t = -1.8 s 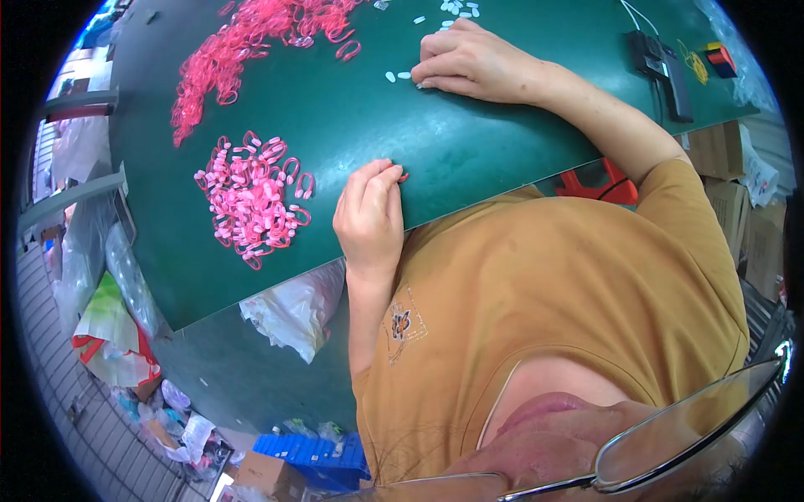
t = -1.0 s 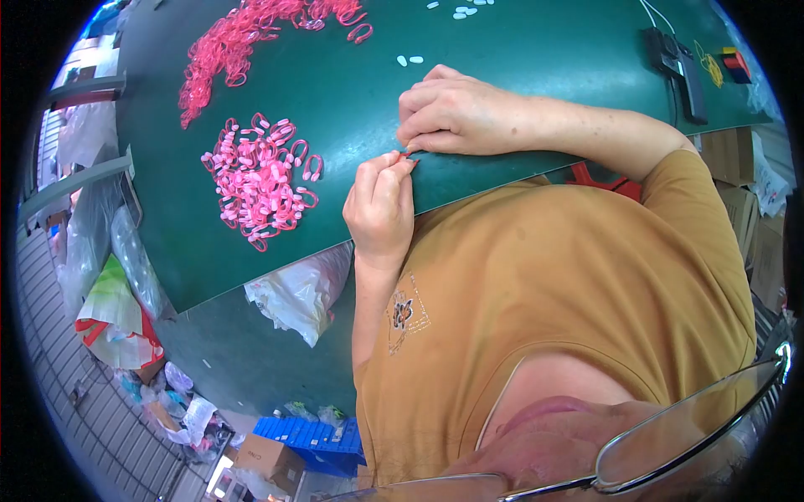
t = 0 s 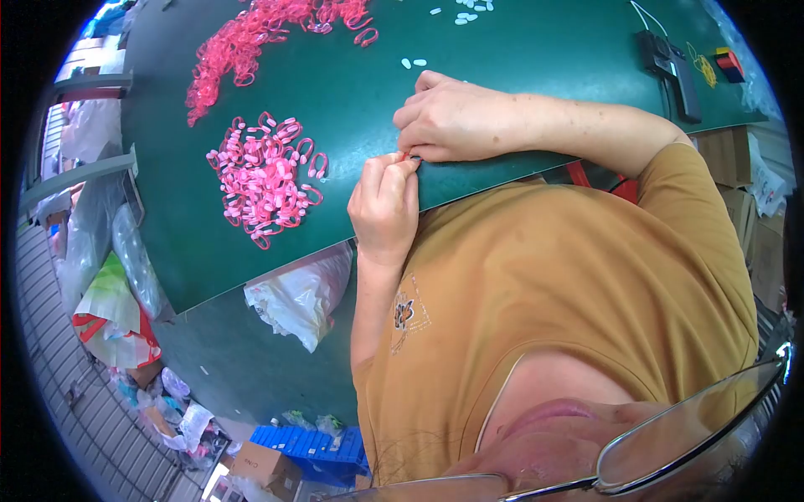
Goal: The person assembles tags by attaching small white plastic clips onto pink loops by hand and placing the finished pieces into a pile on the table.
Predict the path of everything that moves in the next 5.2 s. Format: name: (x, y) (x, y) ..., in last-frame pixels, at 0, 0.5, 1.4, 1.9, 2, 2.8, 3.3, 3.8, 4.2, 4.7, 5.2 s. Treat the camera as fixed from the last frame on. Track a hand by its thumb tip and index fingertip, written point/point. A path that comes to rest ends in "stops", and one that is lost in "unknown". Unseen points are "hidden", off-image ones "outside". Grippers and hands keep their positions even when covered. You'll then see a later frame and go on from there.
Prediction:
small white clip: (465, 85) (465, 85) hidden hidden hidden (415, 156) hidden hidden hidden hidden hidden
left hand: (411, 164)/(410, 164) (407, 164)/(408, 164) (404, 164)/(407, 161) (405, 162)/(407, 163) (406, 161)/(408, 163) (406, 163)/(406, 161) (407, 162)/(406, 164) (408, 163)/(407, 165) (405, 166)/(405, 166) (291, 170)/(289, 152) (387, 132)/(378, 117)
right hand: (417, 159)/(416, 154) (483, 118)/(475, 110) (465, 107)/(473, 96) (483, 118)/(474, 103) (479, 118)/(470, 103) (430, 161)/(423, 151) (432, 163)/(430, 152) (431, 164)/(421, 158) (435, 159)/(423, 150) (375, 47)/(366, 40) (406, 100)/(389, 115)

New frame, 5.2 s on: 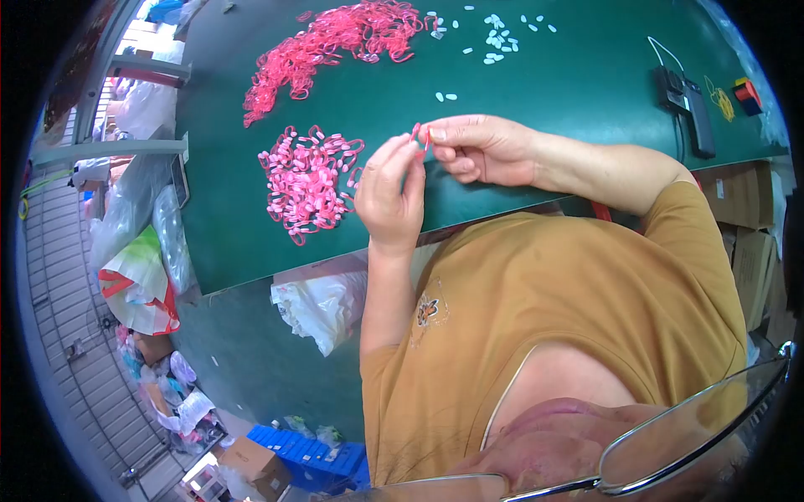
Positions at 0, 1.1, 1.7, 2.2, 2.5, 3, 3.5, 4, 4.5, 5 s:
pink plastic loop: (421, 136) (431, 185) stops
small white clip: (451, 97) (458, 139) (452, 141) (454, 142) (453, 143) (439, 159) (425, 175) hidden hidden hidden
left hand: (416, 154)/(408, 140) (417, 183)/(423, 178) (422, 186)/(427, 181) (427, 188)/(427, 184) stops
right hand: (432, 129)/(417, 139) (464, 140)/(457, 134) (458, 144)/(461, 138) (463, 146)/(462, 139) (460, 148)/(462, 138) (457, 141)/(464, 135) (436, 178)/(430, 173) (435, 174)/(430, 169) (435, 177)/(432, 174) (435, 182)/(434, 175)

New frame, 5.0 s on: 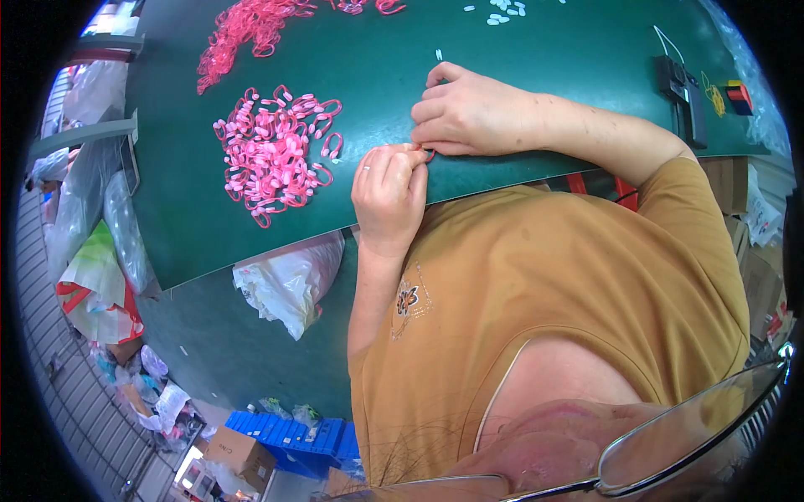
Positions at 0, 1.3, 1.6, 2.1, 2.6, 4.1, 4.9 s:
pink plastic loop: hidden hidden hidden hidden hidden outside (517, 170)
small white clip: (438, 54) (440, 56) (436, 87) (429, 151) hidden hidden hidden
left hand: (416, 157)/(417, 157) (416, 157)/(420, 156) (417, 158)/(419, 158) (417, 158)/(416, 156) (417, 158)/(416, 159) (288, 153)/(288, 137) (482, 170)/(515, 159)
right hand: (431, 151)/(429, 143) (446, 65)/(450, 58) (442, 63)/(437, 56) (441, 155)/(431, 150) (451, 154)/(437, 149) (406, 7)/outside (497, 165)/(498, 177)

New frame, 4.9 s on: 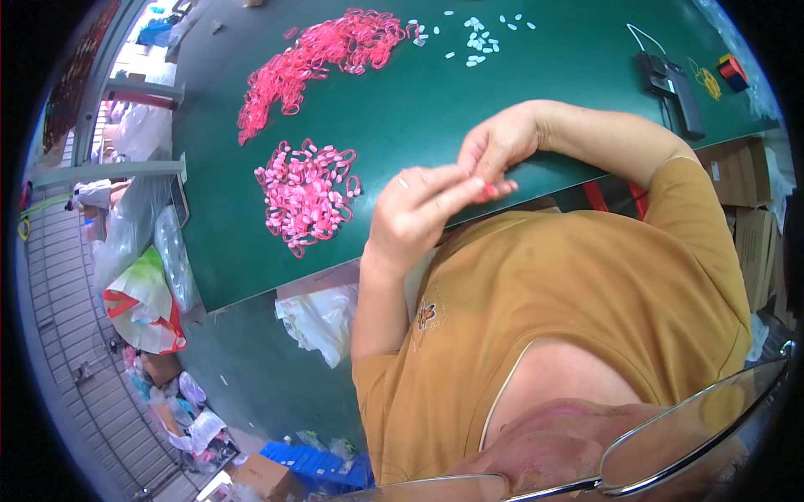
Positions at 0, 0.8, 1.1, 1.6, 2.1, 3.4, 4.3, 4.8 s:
pink plastic loop: (489, 191) (530, 257) (442, 183) (425, 191) (418, 179) (420, 184) (421, 186) (426, 180)
small white clip: hidden hidden (472, 62) (468, 66) (432, 155) hidden hidden (425, 173)
left hand: (457, 194)/(477, 181) (511, 241)/(531, 233) (438, 186)/(445, 172) (416, 189)/(417, 182) stops
right hand: (474, 190)/(479, 200) (506, 228)/(513, 229) (480, 56)/(481, 52) (476, 67)/(477, 62) (440, 151)/(442, 146) (426, 183)/(427, 178) (428, 181)/(439, 178) (470, 72)/(469, 67)

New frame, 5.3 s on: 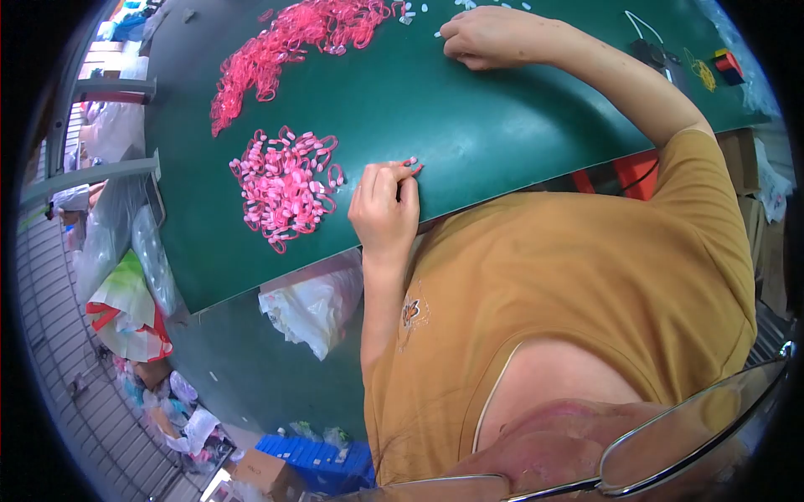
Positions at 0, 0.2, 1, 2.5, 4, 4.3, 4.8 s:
bunch of pink loops: hidden hidden hidden hidden (434, 82) (458, 86) (486, 77)
left hand: (400, 175)/(402, 174) (401, 173)/(403, 171) (410, 162)/(414, 159) (408, 157)/(408, 156) (345, 167)/(341, 149) (379, 146)/(378, 133) (400, 123)/(397, 112)
right hand: (462, 61)/(459, 58) (453, 116)/(448, 114) (446, 142)/(446, 138) (435, 159)/(423, 152) (428, 79)/(405, 80) (461, 70)/(448, 61) (449, 53)/(431, 43)

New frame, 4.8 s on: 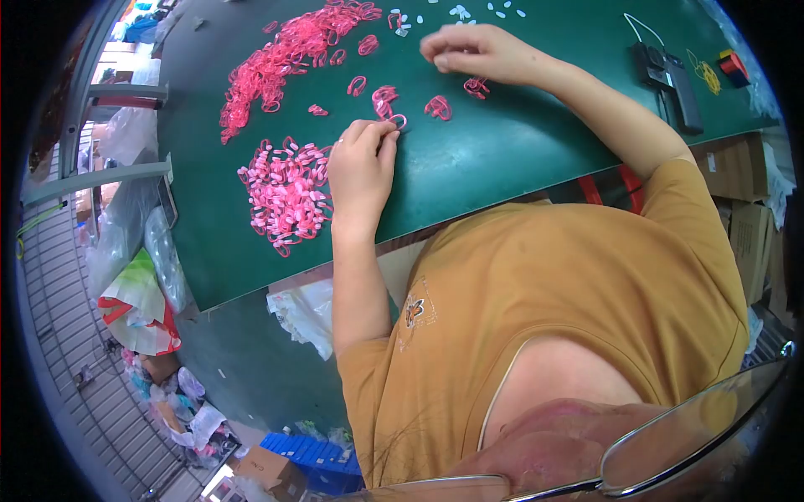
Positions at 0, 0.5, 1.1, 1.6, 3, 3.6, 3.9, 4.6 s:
pink plastic loop: hidden hidden (464, 169) (449, 164) (427, 175) stops
bunch of pink loops: (476, 88) (457, 88) hidden hidden hidden hidden hidden hidden
small white clip: hidden hidden hidden hidden (458, 142) (427, 158) (414, 165) hidden
left hand: (394, 135)/(390, 125) (415, 137)/(403, 108) (446, 144)/(454, 132) (446, 170)/(451, 158) (418, 179)/(419, 173) (415, 177)/(413, 174) stops
right hand: (438, 67)/(422, 56) (467, 85)/(459, 78) (463, 62)/(445, 48) (524, 9)/(519, 5) (464, 140)/(455, 138) (436, 154)/(433, 151) (424, 167)/(422, 164) (425, 170)/(425, 167)

